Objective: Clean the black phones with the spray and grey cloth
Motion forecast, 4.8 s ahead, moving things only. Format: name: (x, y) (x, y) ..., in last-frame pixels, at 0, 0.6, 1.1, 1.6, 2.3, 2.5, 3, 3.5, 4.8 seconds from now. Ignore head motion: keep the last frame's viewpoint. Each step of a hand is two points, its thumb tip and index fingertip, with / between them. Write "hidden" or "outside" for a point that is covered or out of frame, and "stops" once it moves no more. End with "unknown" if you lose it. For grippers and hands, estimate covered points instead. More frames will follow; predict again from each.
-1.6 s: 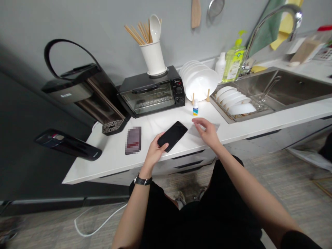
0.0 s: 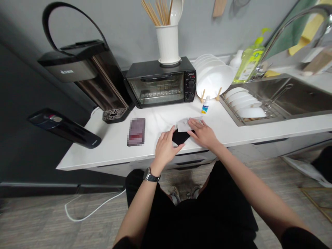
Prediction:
black smartphone: (184, 133) (185, 132) (184, 132) (186, 133) (184, 134) (184, 138) (186, 124) (182, 117) (182, 117)
grey cloth: (187, 125) (182, 128) (185, 127) (184, 132) (188, 127) (196, 124) (206, 124) (206, 131) (189, 131)
left hand: (183, 144)/(174, 126) (180, 144)/(174, 125) (181, 144)/(174, 126) (180, 144)/(173, 126) (181, 145)/(173, 127) (184, 151)/(179, 137) (187, 135)/(187, 127) (201, 136)/(201, 125) (175, 119)/(177, 119)
right hand: (186, 134)/(184, 123) (175, 140)/(174, 127) (183, 138)/(182, 127) (181, 144)/(179, 131) (187, 138)/(185, 127) (199, 127)/(197, 121) (207, 121)/(204, 124) (202, 129)/(200, 128) (198, 117)/(197, 118)

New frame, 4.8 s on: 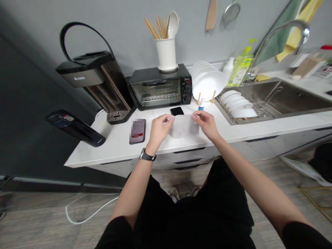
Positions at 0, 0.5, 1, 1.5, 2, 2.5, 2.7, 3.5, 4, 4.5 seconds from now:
grey cloth: (184, 126) (184, 139) (183, 137) stops
small white spray bottle with blue label: (201, 106) (201, 106) (201, 106) (201, 106) (201, 106) (191, 115) stops
left hand: (173, 118)/(174, 118) (178, 147)/(179, 147) (175, 141)/(176, 133) (180, 136)/(181, 125) (181, 130)/(184, 125) (182, 142)/(187, 137) (179, 141)/(187, 137) (176, 153)/(181, 141) (141, 133)/(140, 124) (135, 134)/(129, 123)
right hand: (192, 115)/(192, 117) (194, 142)/(194, 143) (191, 135)/(188, 131) (188, 141)/(184, 131) (200, 116)/(204, 110) (188, 122)/(191, 119) (194, 123)/(196, 118) (198, 149)/(193, 137) (206, 136)/(202, 132) (201, 101)/(200, 108)

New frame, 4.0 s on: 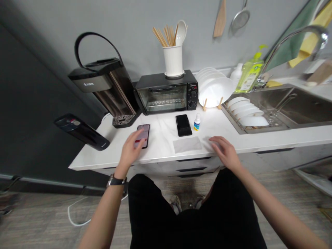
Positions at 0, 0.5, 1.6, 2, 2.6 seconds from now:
left hand: (144, 139)/(144, 130) (139, 139)/(134, 127) stops
right hand: (212, 145)/(208, 141) (207, 108)/(206, 114) (206, 112)/(206, 117) stops

